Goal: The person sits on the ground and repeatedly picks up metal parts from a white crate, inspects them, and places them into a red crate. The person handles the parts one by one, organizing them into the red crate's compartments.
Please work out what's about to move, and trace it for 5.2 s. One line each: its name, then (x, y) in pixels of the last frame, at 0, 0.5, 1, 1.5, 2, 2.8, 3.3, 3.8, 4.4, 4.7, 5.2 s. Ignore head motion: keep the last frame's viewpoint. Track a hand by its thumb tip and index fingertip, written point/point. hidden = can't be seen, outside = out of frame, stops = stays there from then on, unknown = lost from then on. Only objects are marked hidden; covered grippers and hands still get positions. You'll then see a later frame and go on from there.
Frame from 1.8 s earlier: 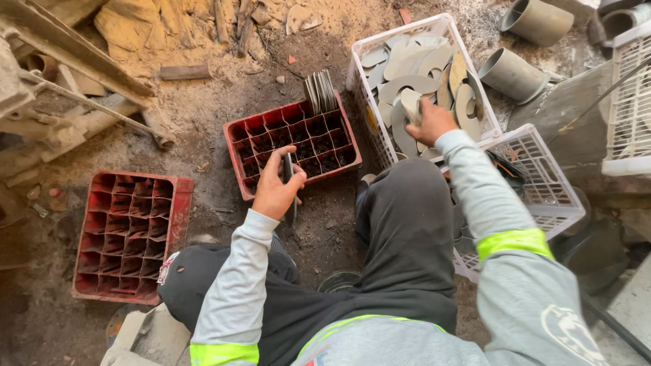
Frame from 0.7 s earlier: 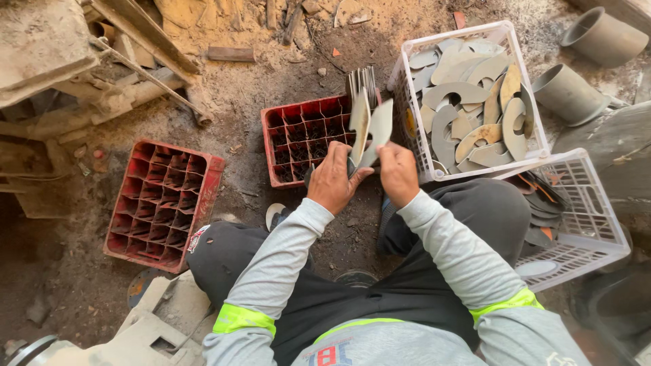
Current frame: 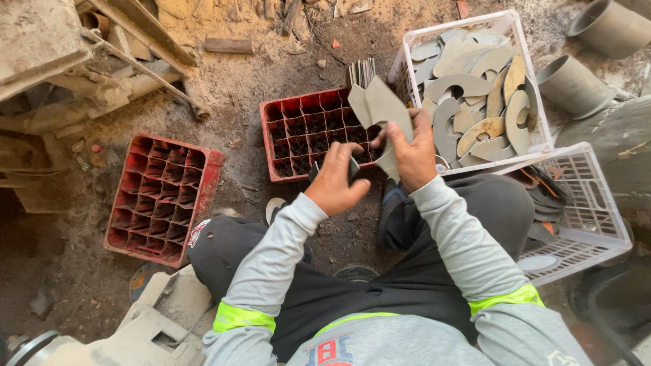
bunch of light grey curved metal plates: (384, 117) (377, 118) (352, 134) (334, 149) (324, 156) (327, 142) (323, 145) (323, 141) (342, 60) (347, 66) (345, 76)
dark curved metal plate: (331, 169) (328, 146) (329, 150) (318, 139) (321, 161) (325, 144) (322, 147) (322, 143) (339, 60) (344, 66) (343, 76)
left hand: (361, 181)/(355, 151) (309, 133)/(308, 128) (308, 132)/(318, 127) (302, 131)/(317, 125) (303, 125)/(307, 122) (311, 127)/(317, 115) (308, 124)/(315, 114) (311, 124)/(315, 111) (314, 109)/(293, 93) (301, 117)/(305, 108) (313, 131)/(314, 122)
right hand: (391, 121)/(397, 117) (384, 128)/(385, 126) (361, 142)/(364, 143) (338, 166)/(339, 143) (342, 158)/(334, 146) (340, 164)/(333, 134) (336, 169)/(332, 138) (334, 166)/(330, 132) (347, 75)/(351, 67) (344, 77)/(351, 69) (342, 85)/(352, 77)

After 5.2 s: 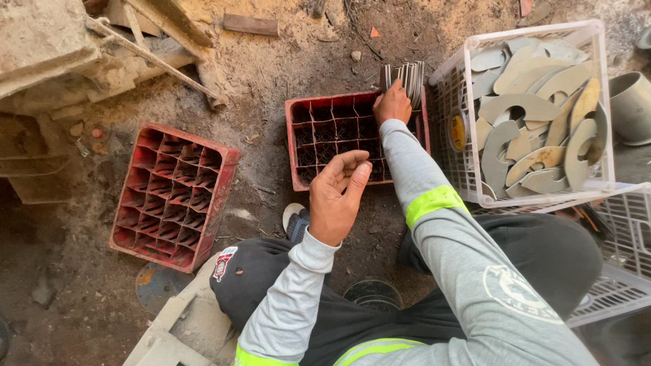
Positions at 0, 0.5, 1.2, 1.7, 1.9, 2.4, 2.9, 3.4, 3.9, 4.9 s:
bunch of dark grey curved metal plates: hidden hidden hidden (523, 267) (523, 267) (524, 288) (594, 161) (429, 213) (401, 262) (409, 217)
left hand: (366, 169)/(366, 155) (376, 181)/(374, 166) (364, 181)/(364, 167) (355, 173)/(356, 162) (360, 174)/(358, 160) (374, 187)/(372, 168) (443, 203)/(445, 165) (408, 218)/(419, 197) (397, 250)/(413, 216) (405, 239)/(415, 192)
right hand: (382, 89)/(395, 81) (387, 85)/(404, 63) (546, 106)/(565, 112) (525, 249)/(548, 250) (504, 268)/(536, 260) (517, 262)/(529, 263) (582, 141)/(605, 158) (456, 171)/(462, 172) (375, 192)/(383, 170) (434, 225)/(420, 212)

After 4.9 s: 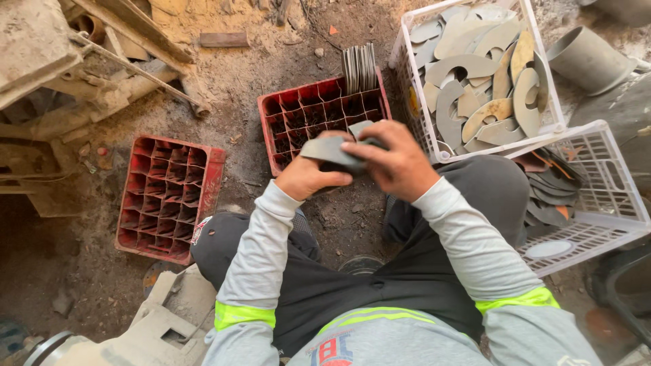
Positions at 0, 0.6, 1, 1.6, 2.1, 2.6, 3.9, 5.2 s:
bunch of dark grey curved metal plates: (338, 151) (574, 106) (550, 184) (464, 63) (409, 87) (362, 130) (337, 155) (344, 161)
grey C-shaped metal plate: (447, 112) (447, 112) (447, 112) (447, 111) (359, 108) (333, 138) (337, 155) (342, 156)
light grey curved metal plate: (498, 133) (498, 133) (498, 133) (498, 133) (498, 133) (498, 133) (510, 97) (345, 135)
left hand: (350, 182)/(352, 139) (317, 130)/(315, 117) (350, 159)/(346, 143) (345, 163)/(340, 148) (324, 120)/(329, 116) (326, 130)/(335, 132) (316, 127)/(333, 108) (324, 125)/(329, 114)
right hand: (370, 163)/(347, 147) (575, 148)/(582, 125) (528, 191)/(556, 189) (450, 83)/(468, 74) (407, 112)/(410, 113) (375, 142)/(381, 114) (513, 100)/(534, 91) (357, 153)/(362, 145)

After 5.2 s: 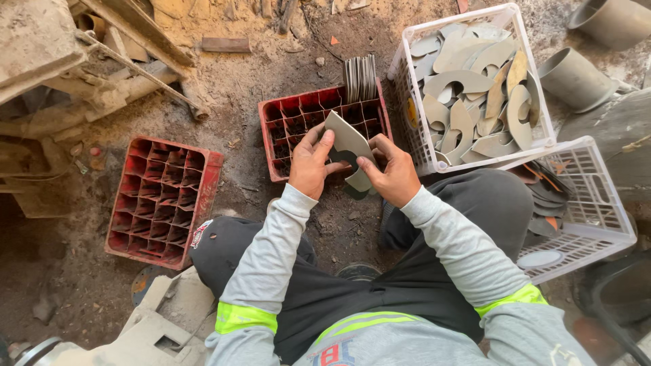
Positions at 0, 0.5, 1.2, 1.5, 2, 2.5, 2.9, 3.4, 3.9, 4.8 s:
bunch of dark grey curved metal plates: (348, 168) (339, 148) (320, 158) (318, 157) (328, 148) (330, 146) (314, 113) (344, 59) (345, 71) hidden
grey C-shaped metal plate: (346, 163) (338, 148) (320, 158) (318, 157) (328, 148) (330, 146) (314, 113) (344, 59) (345, 71) hidden
light grey curved metal plate: (349, 142) (353, 132) (320, 156) (319, 155) (330, 147) (332, 145) (315, 112) (346, 59) (347, 71) hidden
left hand: (328, 132)/(333, 121) (335, 135)/(333, 126) (293, 124)/(318, 120) (280, 125)/(315, 123) (313, 126)/(321, 115) (320, 131)/(325, 117) (311, 110)/(303, 95) (304, 120)/(294, 104) (312, 131)/(310, 118) (311, 135)/(310, 128)
right hand: (360, 160)/(365, 152) (355, 167)/(356, 150) (329, 198)/(327, 155) (330, 197)/(325, 152) (341, 174)/(337, 141) (343, 168)/(337, 137) (329, 130)/(328, 116) (342, 71)/(350, 59) (343, 90)/(346, 67) (460, 138)/(482, 135)

